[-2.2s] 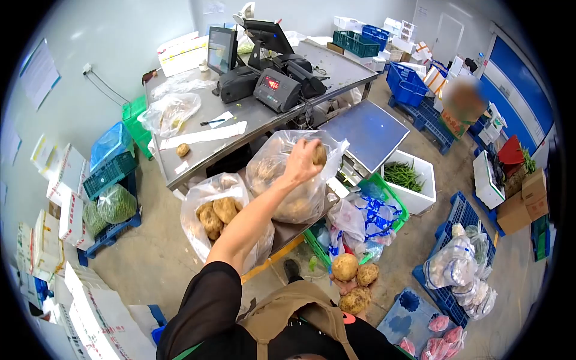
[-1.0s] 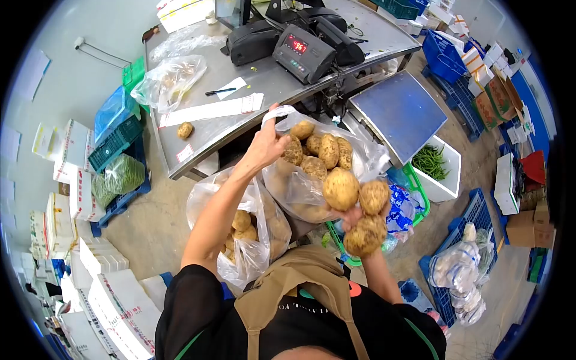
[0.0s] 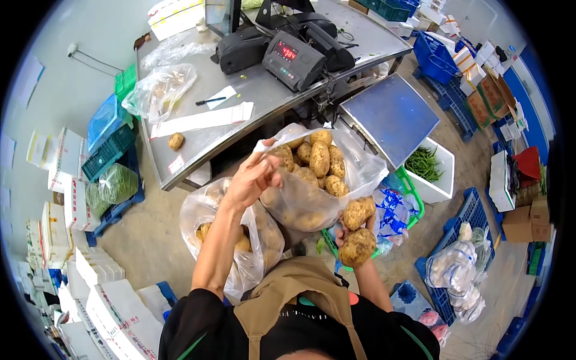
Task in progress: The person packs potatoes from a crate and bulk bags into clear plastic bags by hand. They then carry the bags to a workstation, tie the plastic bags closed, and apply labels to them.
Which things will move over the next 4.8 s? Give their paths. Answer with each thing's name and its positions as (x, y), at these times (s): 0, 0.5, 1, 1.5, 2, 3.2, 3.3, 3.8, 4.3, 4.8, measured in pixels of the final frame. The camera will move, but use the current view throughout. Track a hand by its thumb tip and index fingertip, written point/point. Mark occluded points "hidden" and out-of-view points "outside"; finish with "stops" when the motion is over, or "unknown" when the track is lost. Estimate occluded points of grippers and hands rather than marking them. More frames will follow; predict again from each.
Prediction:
clear plastic bag of potatoes: (313, 178) (316, 183) (307, 185) (307, 185) (307, 185) (307, 185) (307, 185) (310, 183) (323, 160) (314, 145)
handful of large dirty potatoes: (357, 232) (353, 240) (354, 246) (351, 245) (271, 238) hidden hidden hidden hidden hidden
left hand: (266, 158)/(270, 137) (282, 142)/(291, 130) (293, 138)/(299, 135) (298, 140)/(305, 135) (274, 277)/(248, 231) (165, 351)/(165, 334) (172, 333)/(170, 316) (311, 136)/(286, 112) (256, 93)/(265, 100) (272, 114)/(291, 112)
right hand: (375, 214)/(349, 205) (375, 221)/(340, 217) (373, 228)/(346, 224) (367, 226)/(339, 225) (286, 210)/(268, 208) (184, 321)/(171, 311) (212, 311)/(204, 300) (345, 162)/(354, 161) (394, 157)/(386, 170) (349, 183)/(340, 153)

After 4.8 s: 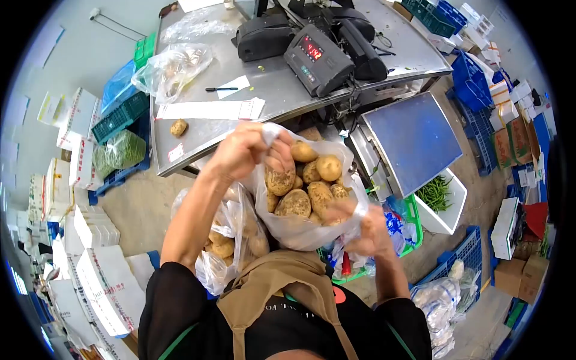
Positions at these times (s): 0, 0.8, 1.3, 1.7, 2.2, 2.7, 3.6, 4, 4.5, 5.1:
clear plastic bag of potatoes: (306, 191) (300, 192) (309, 194) (308, 193) (300, 195) (301, 192) (282, 199) stops
left hand: (263, 147)/(288, 147) (276, 140)/(271, 153) (313, 142)/(316, 146) (307, 130)/(312, 134) (311, 159)/(321, 158) (294, 136)/(298, 132) (190, 217)/(193, 193) (185, 225)/(186, 225) (162, 245)/(170, 240) (190, 257)/(200, 240)
right hand: (332, 247)/(333, 208) (325, 218)/(329, 225) (313, 218)/(322, 222) (312, 230)/(310, 233) (316, 161)/(311, 130) (319, 179)/(323, 190) (242, 271)/(239, 259) (206, 278)/(210, 268) (182, 261)/(178, 254) (244, 224)/(253, 215)

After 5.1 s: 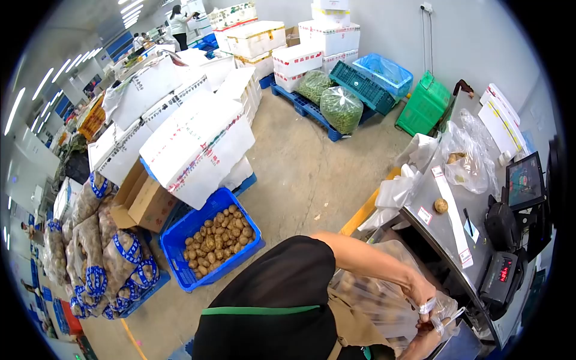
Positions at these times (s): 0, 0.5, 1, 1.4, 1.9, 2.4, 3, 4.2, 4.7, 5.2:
clear plastic bag of potatoes: (383, 297) (389, 289) (380, 289) (382, 292) (381, 293) (381, 289) (381, 288) (367, 284) stops
long white label strip: (453, 216) (453, 216) (453, 216) (453, 216) (453, 216) (453, 216) (453, 216) (448, 218) (472, 232) (444, 277)
left hand: (418, 320)/(425, 315) (423, 311)/(425, 307) (419, 266)/(416, 261) (429, 266)/(429, 270) (433, 269)/(436, 275) (423, 285)/(426, 287) (420, 259)/(424, 257) (463, 255)/(469, 251) (492, 240)/(493, 236) (450, 288)/(449, 284)
right hand: (427, 325)/(432, 325) (434, 292)/(428, 297) (384, 316)/(381, 322) (371, 311)/(372, 317) (387, 323)/(398, 310) (429, 291)/(435, 275) (380, 309)/(385, 314) (407, 325)/(409, 326) (438, 296)/(448, 292) (460, 295)/(464, 291)

